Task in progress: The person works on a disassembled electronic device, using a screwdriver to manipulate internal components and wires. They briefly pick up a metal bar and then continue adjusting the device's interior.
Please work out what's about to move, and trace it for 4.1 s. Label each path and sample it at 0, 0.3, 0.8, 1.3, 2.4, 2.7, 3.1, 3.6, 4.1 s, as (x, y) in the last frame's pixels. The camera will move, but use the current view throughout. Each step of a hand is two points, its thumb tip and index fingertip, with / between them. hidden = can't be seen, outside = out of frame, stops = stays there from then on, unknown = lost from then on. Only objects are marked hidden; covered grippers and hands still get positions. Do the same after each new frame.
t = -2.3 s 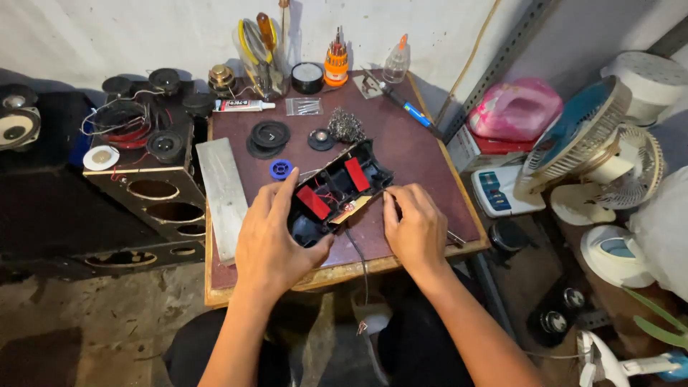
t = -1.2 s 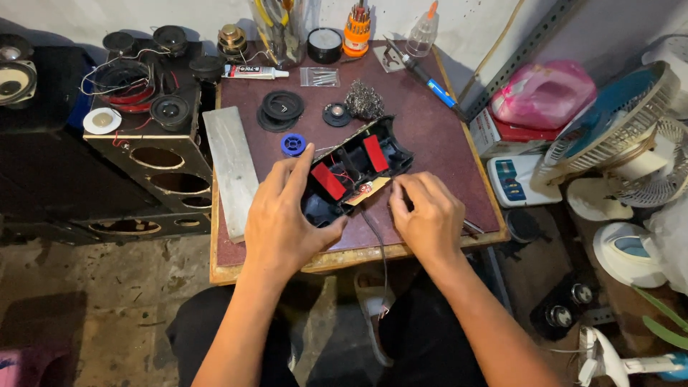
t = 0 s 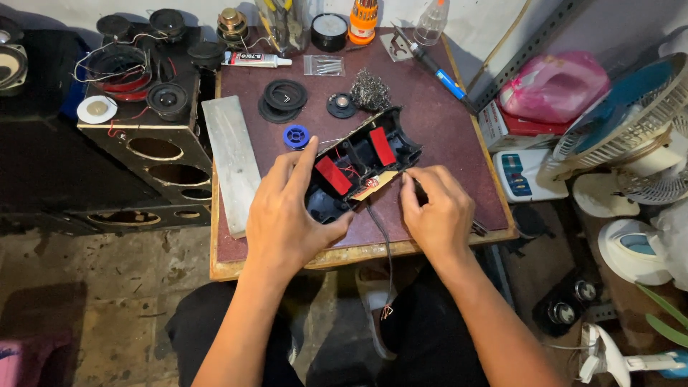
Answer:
thin metal screwdriver: (442, 201) (442, 202) (435, 200) (430, 181) (427, 183) (425, 187) (421, 194) (428, 188) (419, 196)
left hand: (344, 219)/(315, 141) (345, 218)/(316, 139) (347, 218)/(314, 139) (357, 208)/(305, 140) stops

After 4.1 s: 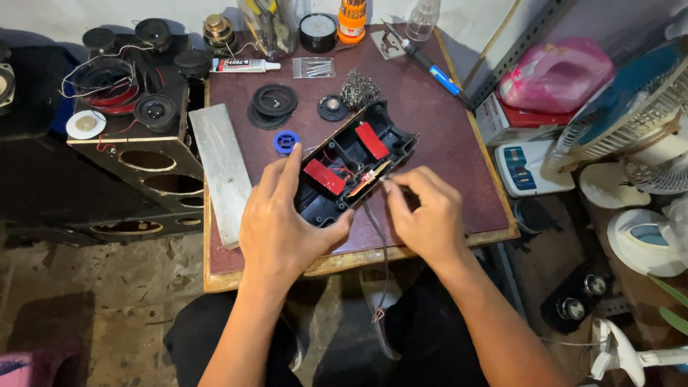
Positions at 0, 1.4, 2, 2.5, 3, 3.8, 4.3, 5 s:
thin metal screwdriver: (413, 199) (421, 185) (407, 201) (403, 205) (398, 212) (392, 219) (387, 222) (421, 188)
right hand: (392, 183)/(389, 184) (401, 168)/(401, 170) (387, 186)/(386, 186) (382, 190)/(382, 190) (377, 194)/(376, 193) (370, 201)/(368, 201) (365, 206)/(363, 203) (402, 172)/(401, 171)

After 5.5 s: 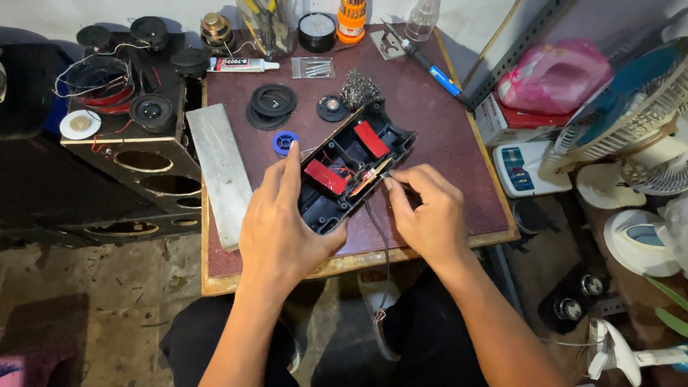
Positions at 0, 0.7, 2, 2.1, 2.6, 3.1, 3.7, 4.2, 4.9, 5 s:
thin metal screwdriver: (414, 195) (401, 209) (397, 217) (396, 223) (399, 217) (394, 220) (398, 220) (399, 219) (393, 229) (393, 229)
left hand: (343, 223)/(293, 143) (345, 221)/(294, 143) (345, 223)/(296, 143) (343, 223)/(295, 143) (335, 238)/(299, 144) (337, 235)/(303, 144) stops
right hand: (392, 180)/(391, 179) (379, 192)/(379, 191) (373, 202)/(372, 202) (365, 209)/(364, 204) (375, 199)/(375, 196) (370, 207)/(370, 200) (372, 206)/(371, 201) (373, 204)/(373, 200) (366, 216)/(364, 213) (366, 218)/(364, 214)

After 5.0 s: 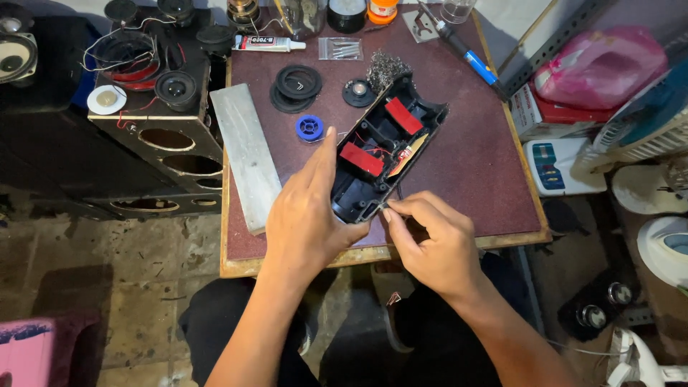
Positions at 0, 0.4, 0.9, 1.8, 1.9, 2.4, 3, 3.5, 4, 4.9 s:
open black speaker casing with red pads: (384, 147) (387, 148) (389, 148) (390, 148) (390, 148) (392, 148) (395, 150) (394, 150) (394, 158) (394, 158)
thin metal screwdriver: (419, 224) (421, 225) (447, 217) (440, 219) (441, 219) (447, 211) (444, 206) (440, 213) (437, 222) hidden
long flat grey bar: (247, 156) (247, 156) (247, 156) (247, 156) (247, 156) (247, 156) (247, 156) (247, 156) (247, 156) (167, 230)
left hand: (363, 227)/(330, 128) (362, 226)/(336, 129) (362, 228)/(339, 128) (365, 229)/(342, 127) (365, 229)/(343, 128) (363, 228)/(344, 128) (366, 229)/(348, 128) (360, 226)/(349, 128) (297, 187)/(250, 105) (189, 259)/(119, 180)

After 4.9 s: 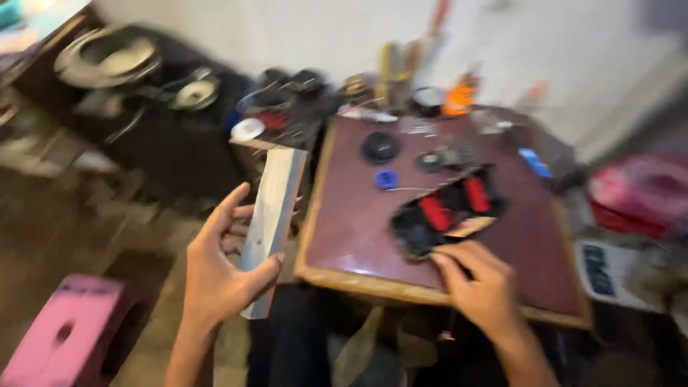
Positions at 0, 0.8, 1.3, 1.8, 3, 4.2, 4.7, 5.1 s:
open black speaker casing with red pads: (448, 213) (448, 213) (448, 213) (448, 213) (432, 211) (434, 214) stops
thin metal screwdriver: hidden hidden hidden hidden (463, 271) (466, 255) stops
long flat grey bar: (271, 229) (259, 264) (271, 267) (236, 325) hidden hidden hidden hidden
left hand: (278, 255)/(248, 187) (255, 288)/(249, 261) (275, 294)/(259, 271) (244, 347)/(225, 322) (416, 258)/(393, 178) (407, 258)/(390, 178) stops

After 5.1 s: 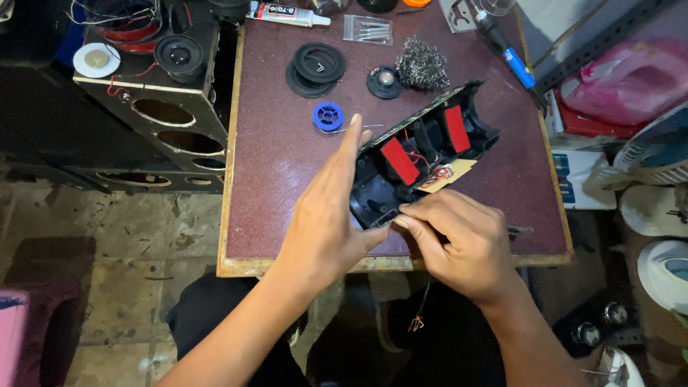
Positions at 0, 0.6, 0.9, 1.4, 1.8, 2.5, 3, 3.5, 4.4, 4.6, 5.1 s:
open black speaker casing with red pads: (421, 155) (427, 155) (427, 155) (425, 156) (425, 155) (420, 157) (421, 157) (419, 156) (406, 158) (407, 157) (413, 156)
thin metal screwdriver: (462, 225) (457, 229) (457, 229) (464, 227) (470, 223) (472, 216) (471, 215) (467, 217) (470, 221) (475, 220) (469, 222)
right hand: (401, 214)/(403, 213) (405, 215)/(409, 220) (405, 219)/(409, 226) (420, 214)/(415, 211) (415, 214)/(411, 211) (422, 208)/(411, 215) (421, 208)/(410, 213) (415, 208)/(405, 214) (418, 212)/(408, 211) stops

